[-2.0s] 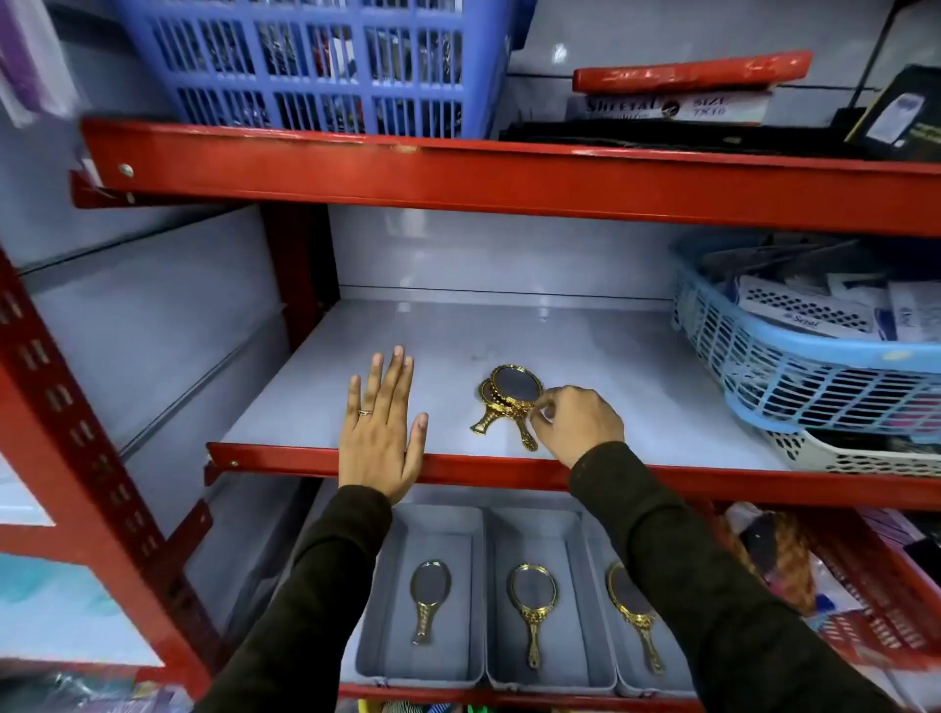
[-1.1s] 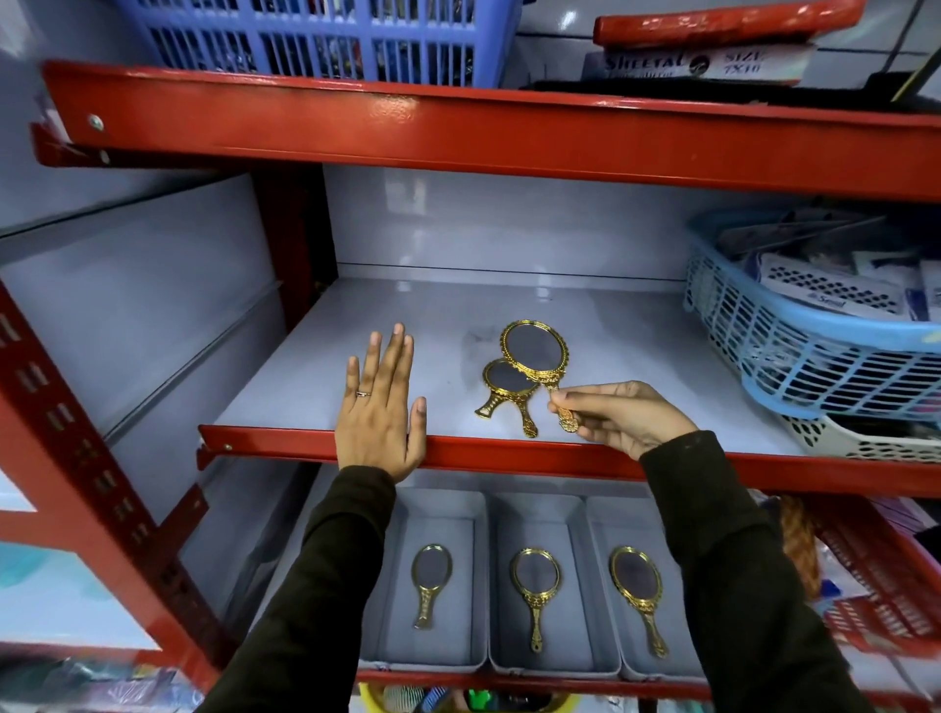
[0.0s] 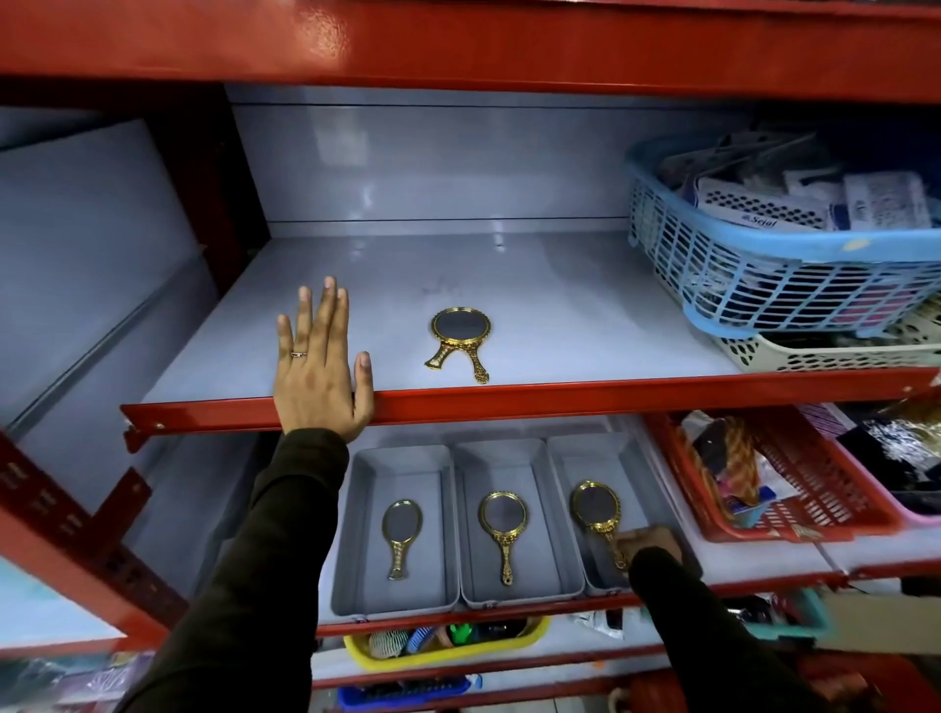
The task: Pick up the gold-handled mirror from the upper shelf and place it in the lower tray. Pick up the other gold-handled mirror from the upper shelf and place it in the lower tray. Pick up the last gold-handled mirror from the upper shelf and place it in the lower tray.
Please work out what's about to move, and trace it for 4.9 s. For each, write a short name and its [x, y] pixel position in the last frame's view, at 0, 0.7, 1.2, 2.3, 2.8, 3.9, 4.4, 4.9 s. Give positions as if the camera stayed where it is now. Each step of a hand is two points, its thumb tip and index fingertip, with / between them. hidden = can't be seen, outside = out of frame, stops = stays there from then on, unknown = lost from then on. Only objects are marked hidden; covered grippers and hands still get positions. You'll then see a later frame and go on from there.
round gold hand mirror: [465, 337] [465, 337] [465, 334] [493, 517] stops
small oval gold hand mirror: [444, 351] [444, 351] [444, 351] [444, 351] [444, 351] [434, 409] [404, 527] [406, 531]
right hand: [622, 538]/[619, 527] [498, 335]/[515, 337] [471, 358]/[493, 350] [516, 544]/[516, 544] [448, 483]/[445, 488] [462, 453]/[454, 448] [405, 556]/[412, 549] [448, 534]/[445, 530]

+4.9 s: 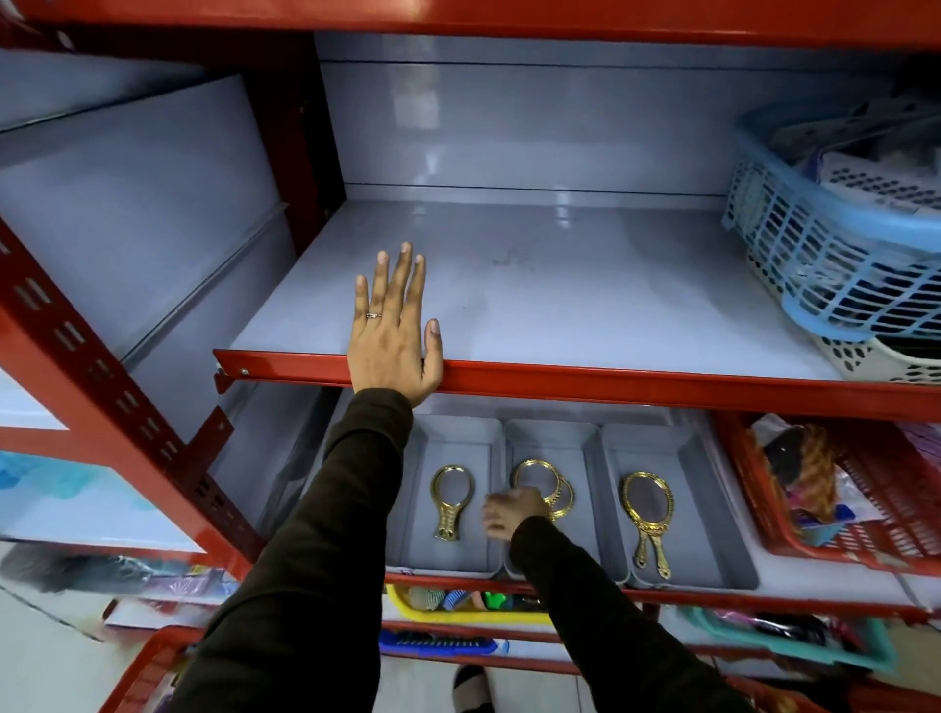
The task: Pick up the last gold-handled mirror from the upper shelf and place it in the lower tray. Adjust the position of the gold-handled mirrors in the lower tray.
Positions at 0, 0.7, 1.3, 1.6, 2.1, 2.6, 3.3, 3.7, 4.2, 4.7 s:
large oval gold hand mirror: [650, 513] [682, 518] [662, 502] [661, 504] [655, 500] [653, 500] [646, 505] stops
round gold hand mirror: [537, 484] [537, 484] [537, 484] [537, 484] [537, 484] [537, 484] [539, 491] [541, 495] [547, 493] [550, 500]
large oval gold hand mirror: [641, 548] [645, 528] [648, 516] [649, 518] [647, 511] [649, 509] hidden hidden hidden hidden
left hand: [425, 319]/[405, 254] [584, 494]/[576, 453] [640, 496]/[638, 524] [632, 494]/[647, 523] [630, 492]/[641, 518] [635, 485]/[637, 508] [514, 476]/[525, 504] [517, 487]/[549, 509] [521, 484]/[552, 509] [528, 483]/[557, 515]
right hand: [494, 506]/[492, 501] [652, 538]/[644, 529] [693, 519]/[678, 522] [683, 529]/[672, 538] [680, 524]/[663, 526] [684, 516]/[668, 523] [568, 495]/[558, 508] [559, 510]/[551, 520] [563, 511]/[554, 521] [563, 520]/[552, 530]

